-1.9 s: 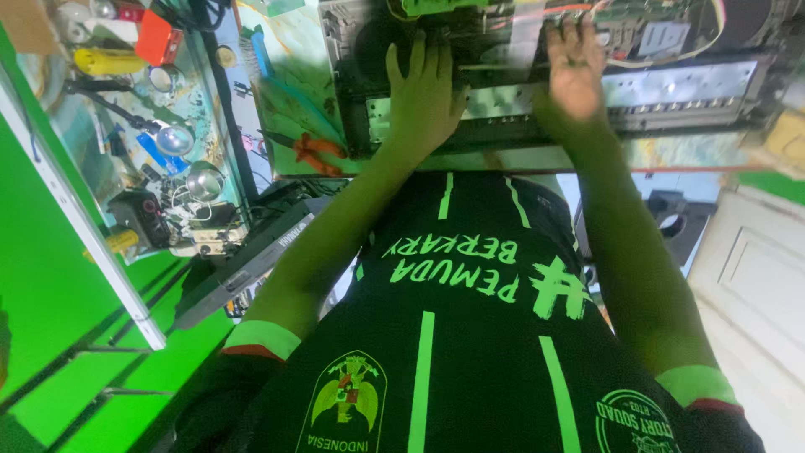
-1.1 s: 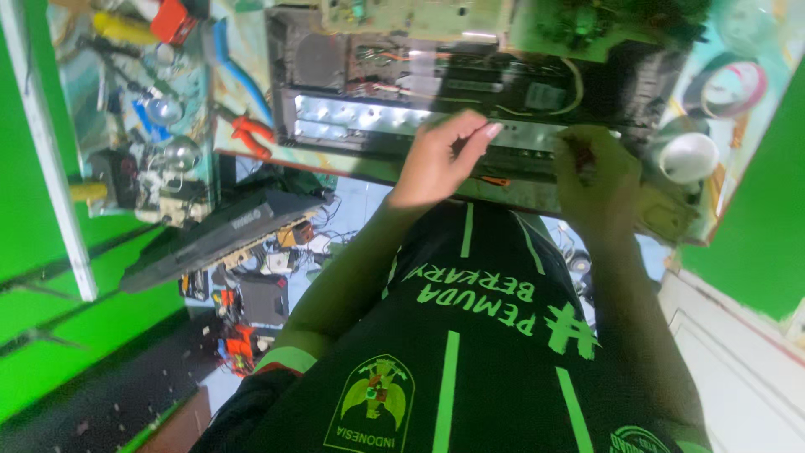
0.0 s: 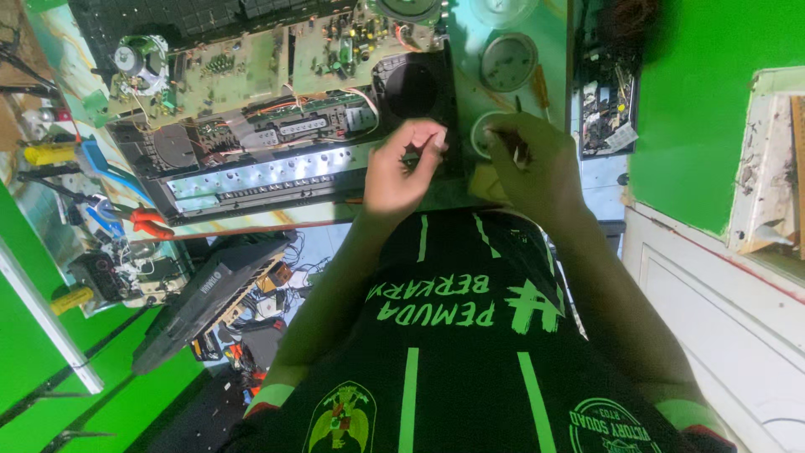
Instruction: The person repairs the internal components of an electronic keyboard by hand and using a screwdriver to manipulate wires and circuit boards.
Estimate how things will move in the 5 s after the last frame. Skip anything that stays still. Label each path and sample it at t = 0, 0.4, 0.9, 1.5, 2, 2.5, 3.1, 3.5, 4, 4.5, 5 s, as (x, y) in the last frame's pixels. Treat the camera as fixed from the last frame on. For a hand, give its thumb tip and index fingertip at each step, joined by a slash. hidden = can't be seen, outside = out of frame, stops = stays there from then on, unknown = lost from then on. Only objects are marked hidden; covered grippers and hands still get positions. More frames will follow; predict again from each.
clear plastic bowl: (501, 8) (501, 8) (501, 8) outside outside outside (369, 157) (306, 303) (431, 238) (449, 224) (452, 222)
left hand: (439, 141)/(439, 133) (450, 133)/(448, 131) (450, 117)/(454, 101) (485, 19)/(479, 20) outside outside (398, 169)/(392, 129) (369, 223)/(373, 197) (430, 198)/(434, 193) (439, 188)/(439, 192) (441, 189)/(441, 182)
right hand: (490, 142)/(492, 128) (493, 136)/(494, 124) (515, 86)/(516, 91) outside outside outside (465, 153)/(457, 133) (434, 221)/(432, 196) (477, 210)/(474, 198) (478, 196)/(476, 197) (482, 198)/(478, 197)

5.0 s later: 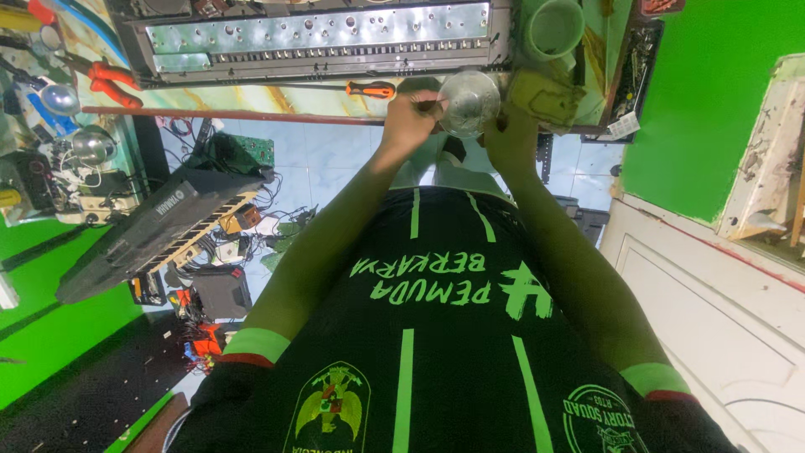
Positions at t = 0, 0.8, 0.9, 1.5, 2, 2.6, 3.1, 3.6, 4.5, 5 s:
clear plastic bowl: (469, 103) (469, 97) (464, 98) (441, 88) (455, 87) (497, 75) (531, 40) outside outside outside
white mug: (555, 28) (555, 28) (555, 28) (555, 28) (555, 28) (542, 47) outside outside outside outside
left hand: (445, 104)/(445, 98) (440, 105)/(444, 84) (433, 107)/(439, 86) (418, 100)/(424, 76) (425, 92)/(436, 72) (463, 76)/(466, 63) (479, 56)/(491, 34) outside outside (504, 6)/outside
right hand: (489, 118)/(484, 118) (488, 109)/(486, 99) (488, 108)/(484, 99) (479, 105)/(472, 97) (508, 94)/(506, 93) (530, 70)/(539, 49) (593, 25)/outside outside outside outside

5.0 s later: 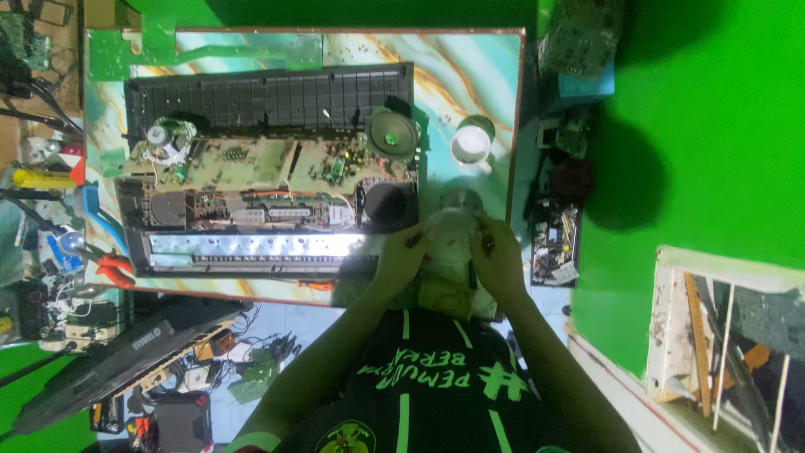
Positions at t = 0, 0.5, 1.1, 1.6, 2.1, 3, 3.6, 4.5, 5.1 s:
clear plastic bowl: (452, 234) (444, 262) (442, 264) (356, 304) stops
long screwdriver with orange and black handle: (294, 282) (294, 282) (294, 282) (294, 282) (294, 282) (294, 282) (304, 291) (313, 322) (389, 341)
left hand: (430, 236)/(433, 228) (427, 249)/(426, 240) (427, 257)/(424, 253) (374, 272)/(375, 263) (304, 308)/(306, 302) (321, 328)/(319, 324) (287, 325)/(289, 309) (272, 336)/(279, 325) (289, 330)/(300, 323)
right hand: (474, 236)/(476, 215) (467, 256)/(470, 241) (463, 255)/(468, 242) (459, 265)/(464, 255) (402, 300)/(408, 302) (383, 318)/(388, 316) (332, 318)/(329, 301) (328, 334)/(330, 323) (361, 334)/(347, 332)

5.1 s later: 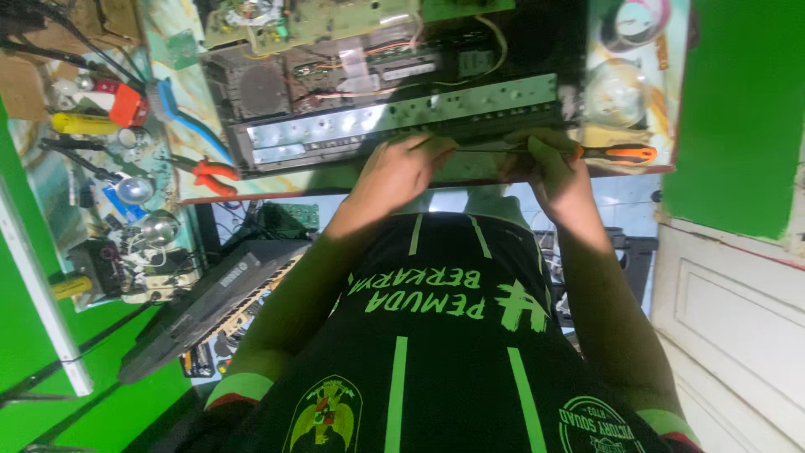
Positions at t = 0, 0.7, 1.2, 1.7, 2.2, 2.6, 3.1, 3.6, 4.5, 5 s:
long screwdriver with orange and black handle: (560, 151) (670, 157) (631, 160) (624, 150) (633, 132) (562, 122) (480, 176) (471, 198) (512, 138) (509, 141)
left hand: (436, 161)/(449, 150) (507, 134)/(512, 123) (497, 105)/(503, 99) (497, 112)/(505, 112) (485, 115)/(480, 112) (400, 108)/(406, 89) (342, 115)/(353, 101) (334, 127)/(338, 103) (359, 130)/(361, 112) (363, 134)/(365, 115)
right hand: (531, 141)/(512, 143) (561, 134)/(550, 128) (548, 129)/(546, 121) (545, 124)/(542, 116) (535, 109)/(533, 103) (456, 109)/(455, 101) (388, 136)/(388, 125) (371, 141)/(373, 129) (394, 126)/(391, 120) (394, 130)/(391, 124)

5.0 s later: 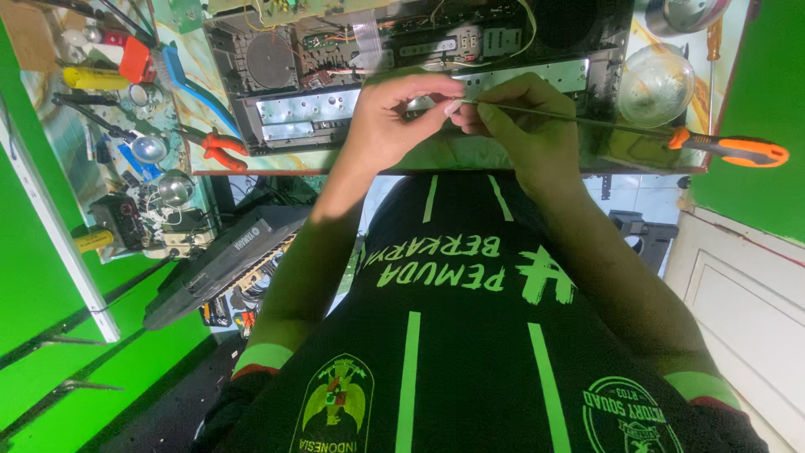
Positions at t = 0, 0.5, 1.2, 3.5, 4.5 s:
long screwdriver with orange and black handle: (635, 130) (658, 110) outside outside outside
long green circuit board: (358, 6) (358, 6) outside hidden outside
left hand: (452, 109)/(458, 88) (450, 101)/(455, 66) outside (470, 7)/(464, 10) (523, 85)/(527, 83)
right hand: (487, 107)/(485, 100) (494, 100)/(492, 93) (566, 35)/(567, 29) (560, 42)/(561, 39) (575, 87)/(574, 84)

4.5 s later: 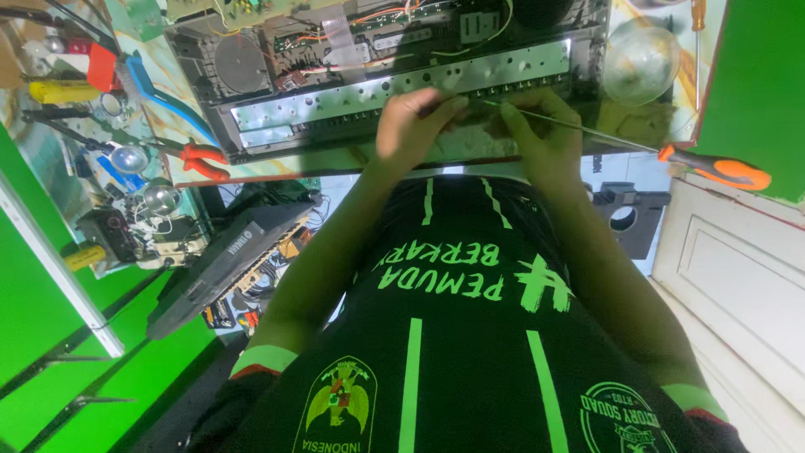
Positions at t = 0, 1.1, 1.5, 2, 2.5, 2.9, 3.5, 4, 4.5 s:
long screwdriver with orange and black handle: (631, 143) (508, 159) (500, 132) (390, 131) stops
long green circuit board: (289, 8) (289, 8) (289, 8) (289, 8) (289, 8) (289, 8) outside outside outside
left hand: (459, 107)/(463, 103) (432, 149)/(429, 140) (425, 148)/(427, 139) (465, 125)/(471, 106) (488, 107)/(503, 72) (503, 81)/(504, 68) (427, 9)/outside outside outside
right hand: (506, 109)/(505, 105) (531, 147)/(541, 156) (515, 135)/(520, 138) (480, 131)/(474, 121) (494, 116)/(496, 106) (567, 76)/(565, 67) outside outside outside

